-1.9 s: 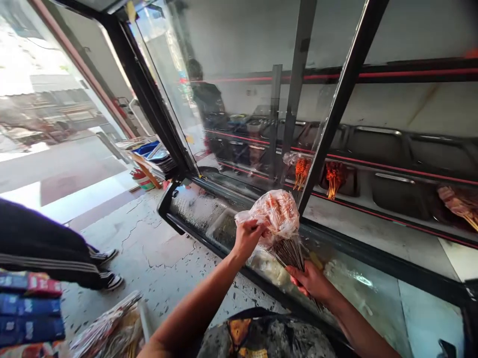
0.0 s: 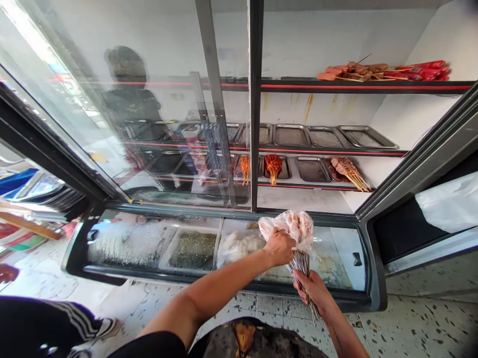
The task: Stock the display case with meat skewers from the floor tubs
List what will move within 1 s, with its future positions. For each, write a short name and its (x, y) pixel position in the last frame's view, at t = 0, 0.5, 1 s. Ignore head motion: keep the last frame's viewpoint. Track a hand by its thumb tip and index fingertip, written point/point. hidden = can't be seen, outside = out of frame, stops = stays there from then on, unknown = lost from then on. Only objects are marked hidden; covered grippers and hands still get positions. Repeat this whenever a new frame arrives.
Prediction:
bundle of raw meat skewers: (297, 242) (307, 243) (290, 250)
left hand: (291, 252)/(290, 252) (248, 227)/(250, 230) (259, 221)/(260, 227)
right hand: (290, 269)/(296, 281) (310, 269)/(310, 280) (298, 284)/(298, 296)

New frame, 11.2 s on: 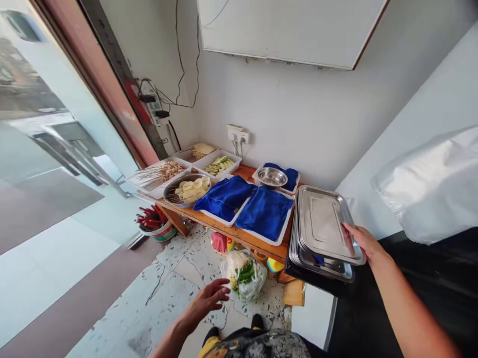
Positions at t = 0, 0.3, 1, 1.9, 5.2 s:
stack of steel trays: hidden (268, 280) outside outside hidden
left hand: (227, 285)/(231, 282) (237, 238)/(255, 250) (280, 340)/outside outside unknown

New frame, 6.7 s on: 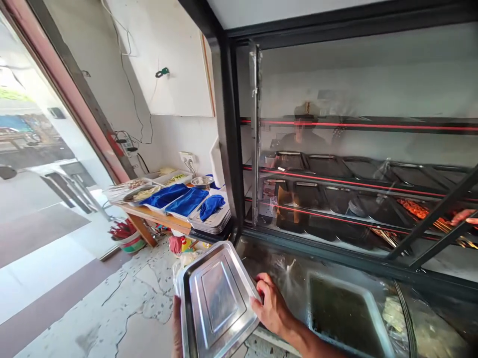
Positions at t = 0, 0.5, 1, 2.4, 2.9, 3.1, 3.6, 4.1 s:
stack of steel trays: (218, 300) (206, 302) (214, 296) (271, 300) (327, 329) (354, 343) outside (471, 351)
single steel tray: hidden hidden hidden (279, 298) (316, 323) (389, 355) outside hidden
left hand: (188, 296)/(206, 282) (176, 297)/(193, 290) (186, 289)/(196, 285) unknown
right hand: (254, 300)/(259, 299) (240, 293)/(244, 297) (250, 286)/(252, 296) (322, 344)/(323, 341) outside outside outside unknown

